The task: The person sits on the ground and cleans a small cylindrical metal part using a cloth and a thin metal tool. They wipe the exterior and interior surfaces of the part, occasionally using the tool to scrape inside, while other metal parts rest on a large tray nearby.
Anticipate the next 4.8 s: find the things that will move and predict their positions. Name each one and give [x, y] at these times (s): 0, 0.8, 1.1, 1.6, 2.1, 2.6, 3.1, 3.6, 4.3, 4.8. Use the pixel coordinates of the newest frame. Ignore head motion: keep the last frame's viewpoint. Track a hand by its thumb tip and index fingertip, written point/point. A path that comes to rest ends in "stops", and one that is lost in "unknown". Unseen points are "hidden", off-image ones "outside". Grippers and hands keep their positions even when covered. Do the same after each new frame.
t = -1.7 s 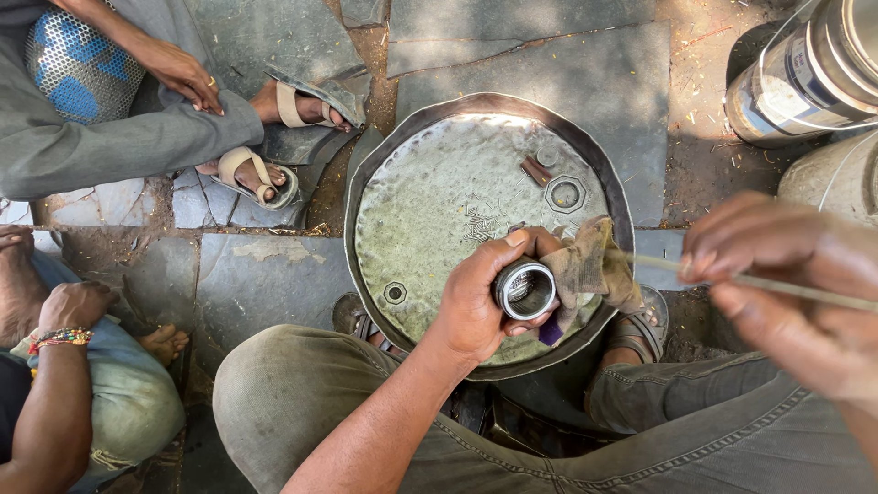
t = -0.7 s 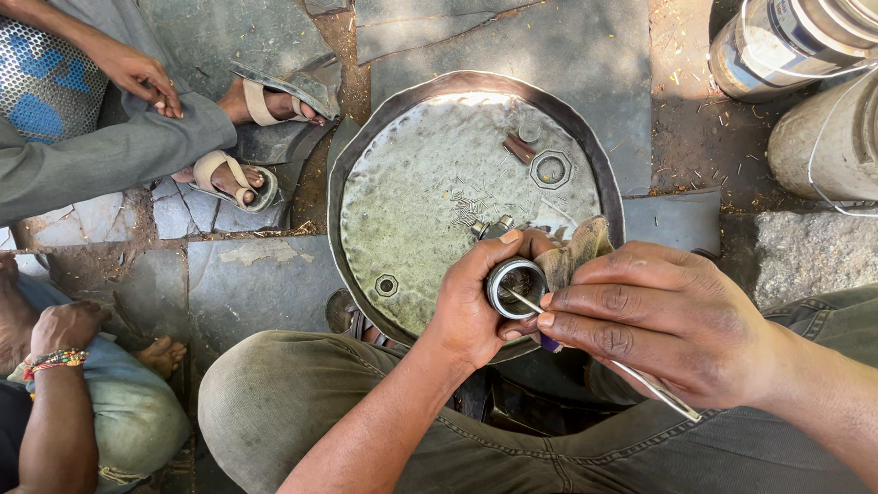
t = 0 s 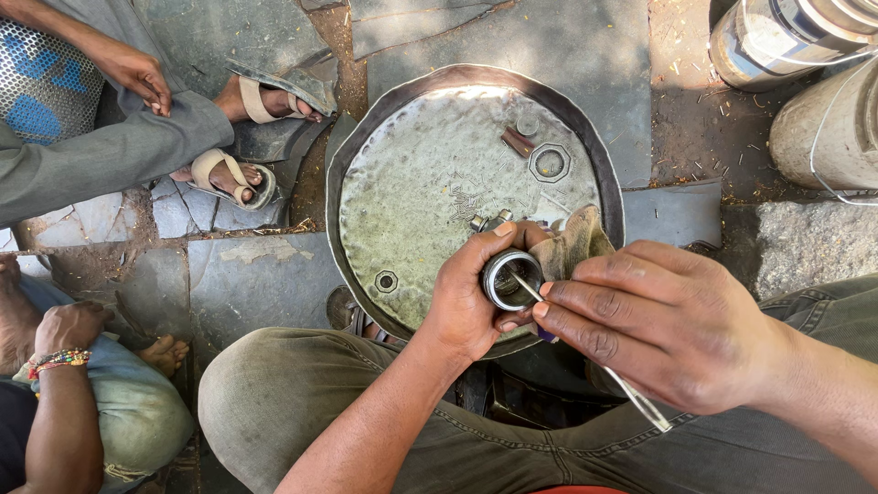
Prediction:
beige and purple striped cloth: [571, 250] [564, 253] [562, 250] [563, 248] [562, 255] [563, 250] [562, 251] [560, 242] [558, 239] [551, 231]
thin metal scraping tool: [591, 351] [682, 328] [608, 334] [615, 309] [619, 244] [703, 171] outside [676, 217] [615, 309] [632, 271]
left hand: [500, 223]/[538, 249] [494, 219]/[535, 250] [501, 225]/[546, 248] [506, 225]/[546, 252] [507, 226]/[546, 259] [497, 218]/[537, 246] [490, 222]/[531, 240] [487, 219]/[527, 245] [497, 226]/[538, 249] [512, 236]/[540, 243]
right hand: [589, 353]/[544, 305] [622, 311]/[611, 294] [578, 331]/[554, 294] [578, 310]/[561, 274] [579, 268]/[572, 251] [674, 198]/[644, 190] outside [647, 240]/[631, 228] [574, 306]/[561, 279] [583, 291]/[579, 267]

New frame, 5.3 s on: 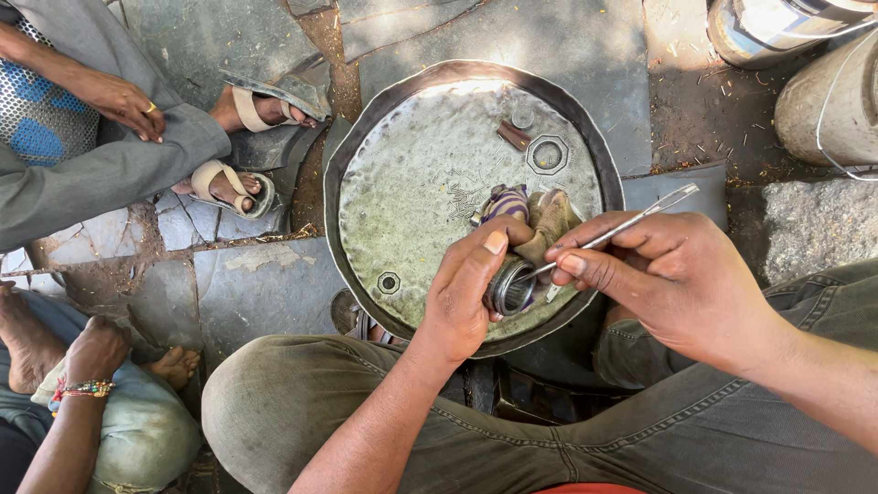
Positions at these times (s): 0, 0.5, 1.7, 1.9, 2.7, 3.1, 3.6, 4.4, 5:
small cylindrical metal cup: [512, 287] [492, 265] [494, 265] [503, 268] [513, 272] [521, 269] [511, 274] [500, 274] [493, 275]
beige and purple striped cloth: [535, 222] [542, 229] [482, 204] [494, 218] [486, 223] [498, 228] [529, 233] [500, 219] [518, 218]
thin metal scraping tool: [608, 235] [645, 186] [536, 214] [539, 224] [548, 284] [550, 287] [549, 289] [539, 276] [538, 269]
left hand: [490, 241]/[527, 242] [470, 216]/[511, 224] [537, 250]/[522, 253] [543, 258]/[521, 260] [543, 265]/[526, 264] [557, 264]/[529, 266] [554, 265]/[522, 268] [516, 237]/[518, 253] [508, 222]/[512, 250]
right hand: [574, 265]/[556, 257] [633, 203]/[606, 194] [562, 243]/[551, 221] [557, 251]/[547, 223] [549, 259]/[535, 225] [566, 235]/[548, 215] [814, 51]/outside [554, 249]/[531, 210] [557, 286]/[514, 269]

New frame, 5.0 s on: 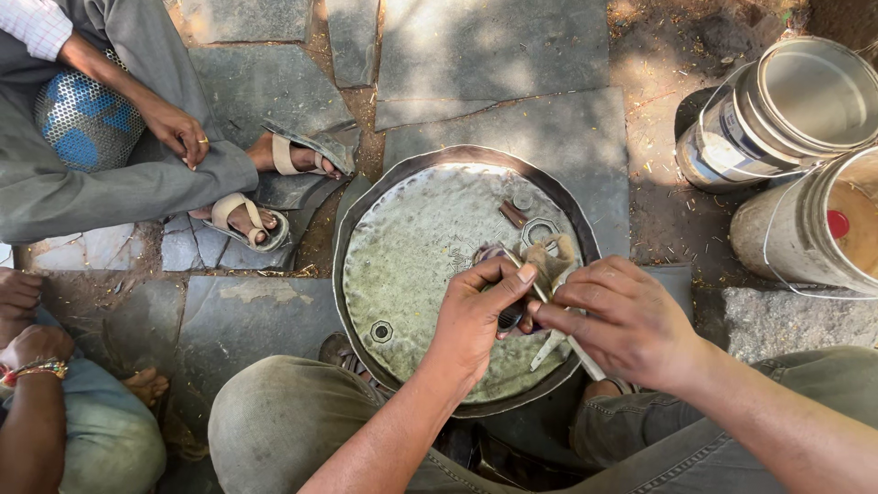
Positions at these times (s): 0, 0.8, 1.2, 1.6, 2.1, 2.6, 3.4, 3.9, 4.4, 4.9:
small cylindrical metal cup: [509, 314] [515, 307] [513, 311] [508, 310] [513, 315] [519, 320] [529, 325] [525, 315] [508, 305] hidden
beige and purple striped cloth: [535, 266] [546, 262] [550, 267] [552, 268] [555, 270] [552, 268] [549, 265] [550, 265] [534, 260] [535, 271]
thin metal scraping tool: [551, 312] [589, 340] [594, 337] [596, 344] [598, 351] [600, 326] [601, 320] [594, 366] [567, 364] [671, 294]
left hand: [527, 268]/[527, 295] [506, 252]/[533, 273] [503, 251]/[531, 279] [502, 255]/[533, 274] [506, 269]/[533, 268] [520, 280]/[531, 289] [534, 288]/[534, 294] [517, 279]/[528, 283] [496, 269]/[513, 263] [524, 284]/[526, 285]
right hand: [567, 329]/[535, 306] [554, 342]/[537, 313] [558, 340]/[540, 313] [558, 348]/[542, 322] [549, 350]/[530, 322] [559, 336]/[541, 322] [562, 333]/[546, 319] [572, 351]/[539, 322] [565, 362]/[523, 313] [610, 297]/[594, 283]

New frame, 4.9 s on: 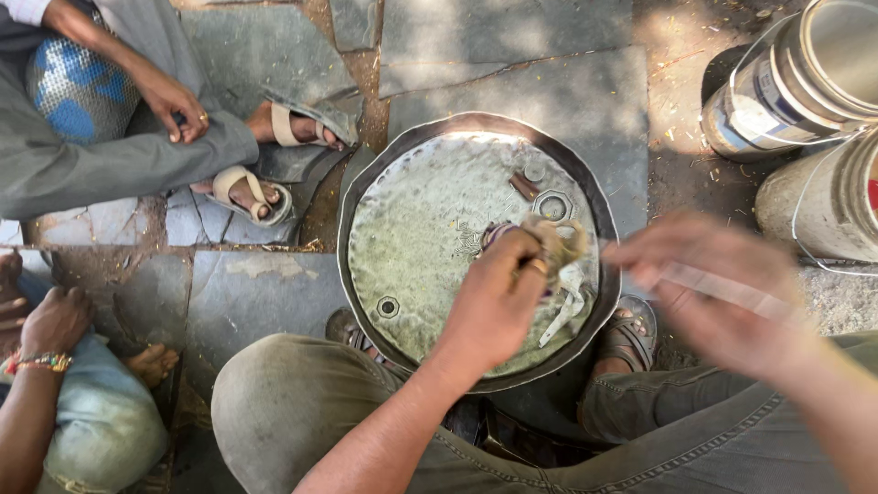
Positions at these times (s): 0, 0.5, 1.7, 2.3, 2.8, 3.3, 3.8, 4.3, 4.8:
small cylindrical metal cup: hidden hidden hidden hidden [492, 270] [495, 274] [484, 292] [492, 302] [467, 267]
beige and purple striped cloth: [549, 250] [515, 290] outside [636, 351] [504, 221] [526, 206] [506, 253] [529, 264] [504, 222]
thin metal scraping tool: [700, 280] [693, 225] hidden hidden [664, 221] [610, 235] [586, 229] [565, 223] [591, 191]
left hand: [537, 264]/[539, 264] [605, 399]/[578, 375] [498, 270]/[476, 265] [636, 287]/[610, 292] [481, 237]/[494, 240] [495, 239]/[499, 246] [484, 260]/[486, 267] [501, 271]/[507, 278] [457, 235]/[466, 240]
right hand: [631, 282]/[614, 265] [654, 221]/[643, 201] unknown

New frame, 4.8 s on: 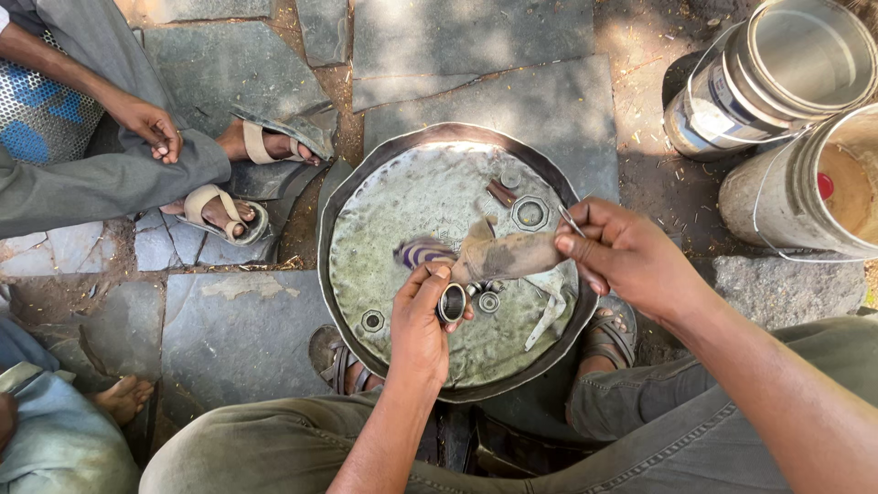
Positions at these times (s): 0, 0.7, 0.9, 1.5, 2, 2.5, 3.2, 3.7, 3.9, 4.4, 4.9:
small cylindrical metal cup: [451, 302] [492, 325] [503, 331] [476, 329] [449, 307] [457, 287] [503, 319] [486, 316] [483, 310] [469, 308] [471, 296]
beige and purple striped cloth: [487, 255] [526, 265] [515, 264] [478, 240] [500, 261] [513, 246] [520, 289] [513, 312] [507, 276] stops
thin metal scraping tool: [572, 224] [575, 237] [578, 214] [539, 241] [575, 219] [543, 243] [505, 271] [506, 263] [542, 249] [531, 255] [558, 246]
left hand: [440, 270]/[449, 273] [538, 313]/[527, 309] [518, 290]/[526, 313] [465, 271]/[499, 285] [429, 255]/[458, 270] [430, 255]/[447, 262] [497, 292]/[514, 282] [479, 284]/[490, 297] [473, 280]/[484, 292] [456, 278]/[470, 290] [445, 255]/[476, 239]
right hand: [562, 241]/[558, 242] [557, 233]/[552, 237] [555, 235]/[551, 222] [524, 276]/[518, 235] [552, 244]/[544, 230] [541, 273]/[533, 265] [510, 301]/[522, 275] [514, 292]/[509, 274] [549, 268]/[532, 264] [525, 283]/[516, 264] [526, 275]/[520, 263]

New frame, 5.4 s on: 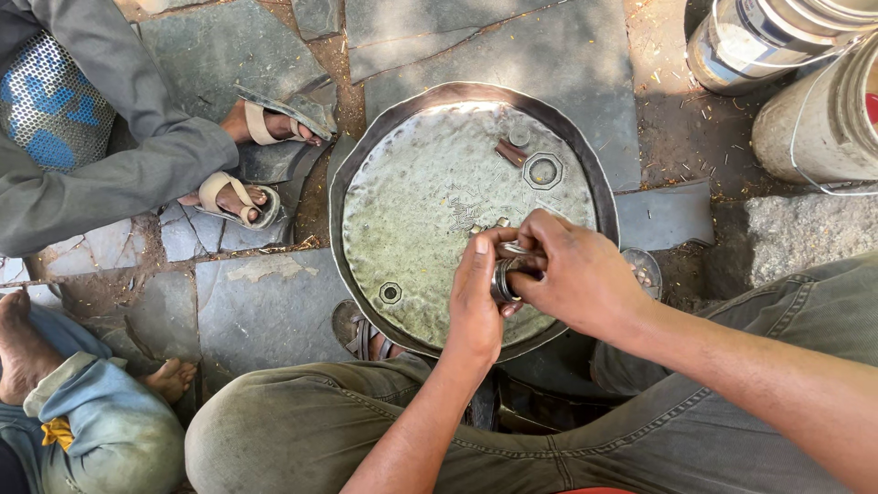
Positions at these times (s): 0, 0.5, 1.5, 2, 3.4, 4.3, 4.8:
small cylindrical metal cup: [505, 281] [480, 267] [477, 269] [495, 284] [466, 269] [474, 278] [470, 278]
beige and purple striped cloth: [525, 266] [520, 263] [503, 259] [513, 291] [490, 254] [505, 258] [507, 265]
thin metal scraping tool: [519, 248] [572, 231] [520, 320] [533, 246] [536, 310] [541, 242] [575, 242]
left hand: [476, 238]/[518, 238] [448, 224]/[483, 242] [451, 223]/[481, 244] [476, 240]/[502, 244] [455, 230]/[465, 229] [463, 240]/[477, 235] [463, 240]/[485, 226]
right hand: [516, 274]/[529, 245] [573, 231]/[559, 239] [538, 334]/[498, 309] [531, 247]/[526, 268] [534, 328]/[511, 307] [540, 264]/[532, 248] [560, 229]/[543, 204]

